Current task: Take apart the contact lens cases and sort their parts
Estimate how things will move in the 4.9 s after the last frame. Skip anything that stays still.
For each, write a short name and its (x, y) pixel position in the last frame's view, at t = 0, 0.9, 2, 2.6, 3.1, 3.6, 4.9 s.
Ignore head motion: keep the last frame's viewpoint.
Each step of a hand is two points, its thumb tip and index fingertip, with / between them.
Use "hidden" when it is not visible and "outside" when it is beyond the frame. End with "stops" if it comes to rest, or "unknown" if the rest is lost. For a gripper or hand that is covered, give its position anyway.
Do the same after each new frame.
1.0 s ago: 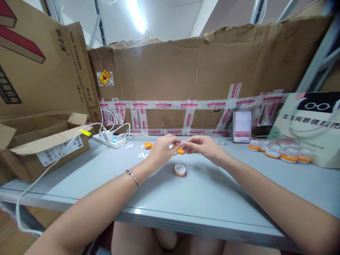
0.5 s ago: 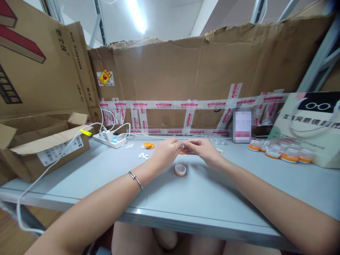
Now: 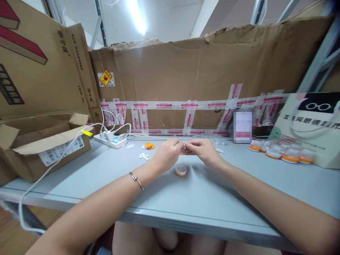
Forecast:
white lens holder basket: (184, 147) (184, 145) (181, 145) (202, 137) (215, 145) hidden hidden
clear plastic lens case cup: (181, 169) (181, 169) (181, 169) (181, 169) (181, 169) (180, 170) (184, 155)
left hand: (182, 148)/(180, 150) (185, 147)/(184, 146) (184, 149)/(181, 147) (186, 154)/(183, 149) (183, 155)/(182, 152) (189, 166)/(181, 166) (183, 176)/(180, 170)
right hand: (183, 146)/(182, 147) (185, 146)/(187, 147) (182, 147)/(180, 150) (204, 136)/(202, 138) (213, 145)/(216, 148) (202, 139)/(208, 143) (184, 159)/(184, 156)

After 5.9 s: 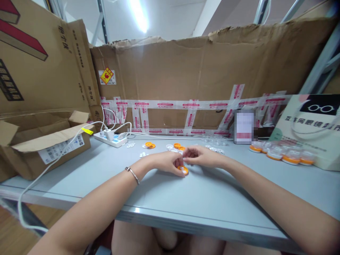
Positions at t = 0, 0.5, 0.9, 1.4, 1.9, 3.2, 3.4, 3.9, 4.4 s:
left hand: (185, 177)/(182, 169) (187, 176)/(183, 167) (186, 171)/(184, 167) (181, 168)/(183, 170) (185, 171)/(187, 173) (175, 161)/(176, 161) (152, 155)/(154, 156) (150, 150)/(150, 149) (182, 170)/(184, 171)
right hand: (184, 161)/(182, 158) (185, 177)/(186, 167) (185, 177)/(183, 168) (185, 176)/(182, 168) stops

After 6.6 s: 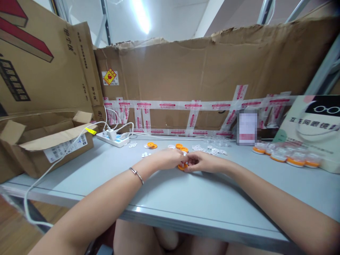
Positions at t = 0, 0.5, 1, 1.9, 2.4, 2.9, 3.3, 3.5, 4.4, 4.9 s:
orange lens case ring: (182, 167) (184, 168) (184, 167) (184, 158) (186, 154) (186, 152) (156, 149) stops
left hand: (179, 162)/(180, 165) (182, 167)/(180, 167) (153, 149)/(153, 152) (177, 153)/(177, 155) (184, 159)/(187, 160) (180, 152)/(182, 155) (152, 148)/(155, 149) (153, 149)/(156, 150) (187, 166)/(188, 168) (186, 168)/(187, 171)
right hand: (186, 171)/(184, 168) (186, 172)/(186, 169) (186, 172)/(185, 168) (185, 164)/(183, 159) (187, 159)/(186, 156) (183, 156)/(182, 152) (185, 154)/(183, 154) (185, 156)/(183, 156) (224, 138)/(226, 134) (239, 143)/(254, 139)

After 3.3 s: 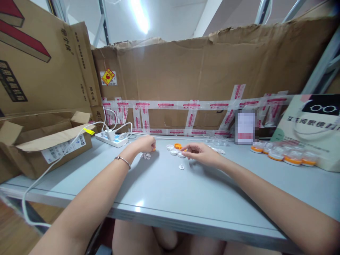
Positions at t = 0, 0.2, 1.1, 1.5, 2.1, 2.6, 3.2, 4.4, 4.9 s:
small white plastic gear: (182, 167) (182, 167) (182, 167) (181, 168) (165, 146) (131, 144) hidden hidden hidden
orange and white lens case base: (257, 149) (257, 149) (257, 149) (250, 152) (244, 155) (206, 173) (195, 169) stops
clear plastic lens case cover: hidden hidden hidden hidden hidden (207, 166) (196, 162) stops
left hand: (150, 148)/(153, 149) (151, 149)/(154, 150) (184, 166)/(185, 168) (183, 167)/(184, 171) (164, 148)/(165, 151) (132, 145)/(130, 145) (144, 146)/(144, 146) (184, 153)/(183, 152) (182, 156)/(180, 153)
right hand: (182, 154)/(181, 154) (182, 156)/(181, 156) (222, 138)/(224, 134) (236, 142)/(251, 138) (239, 150)/(236, 151) (207, 171)/(204, 167) (195, 167)/(192, 164) (184, 154)/(183, 156) (185, 157)/(185, 158)

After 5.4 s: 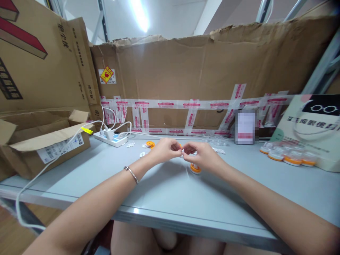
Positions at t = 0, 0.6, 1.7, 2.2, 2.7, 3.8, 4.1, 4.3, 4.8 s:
orange and white lens case base: (195, 169) (195, 169) (195, 169) (195, 169) (195, 169) (184, 169) stops
clear plastic lens case cover: (196, 163) (196, 163) (196, 163) (196, 163) (196, 163) (186, 161) (184, 160) (185, 163) (192, 155)
left hand: (180, 152)/(181, 153) (178, 153)/(179, 155) (123, 153)/(123, 152) (180, 148)/(180, 149) (150, 140)/(152, 141) (188, 182)/(183, 172) (188, 180)/(185, 169) stops
right hand: (185, 154)/(182, 155) (185, 156)/(183, 157) (184, 153)/(182, 153) (181, 151)/(176, 151) (183, 148)/(180, 146) (173, 165)/(186, 161) (177, 163)/(186, 161) (181, 166)/(186, 164) (188, 161)/(187, 157)

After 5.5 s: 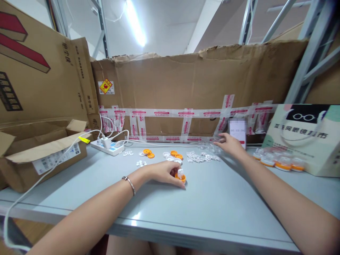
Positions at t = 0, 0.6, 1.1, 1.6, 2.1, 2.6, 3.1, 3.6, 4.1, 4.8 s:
white lens holder basket: (181, 173) (181, 173) (182, 173) (182, 173) (181, 170) (189, 151) (184, 154) (180, 154) (177, 153) (179, 157)
left hand: (186, 190)/(179, 178) (187, 189)/(180, 178) (187, 190)/(179, 178) (188, 188)/(184, 180) (186, 187)/(182, 177) (186, 186)/(183, 178) (185, 176)/(186, 165) (181, 155)/(185, 153) (177, 156)/(179, 153) (179, 159)/(180, 160)
right hand: (213, 142)/(216, 137) (206, 148)/(207, 144) (203, 144)/(205, 141) (181, 178)/(180, 166) (179, 177)/(182, 175) (187, 152)/(188, 152) (183, 156)/(178, 150) (178, 157)/(186, 156) (178, 151)/(175, 156) (180, 157)/(177, 161)

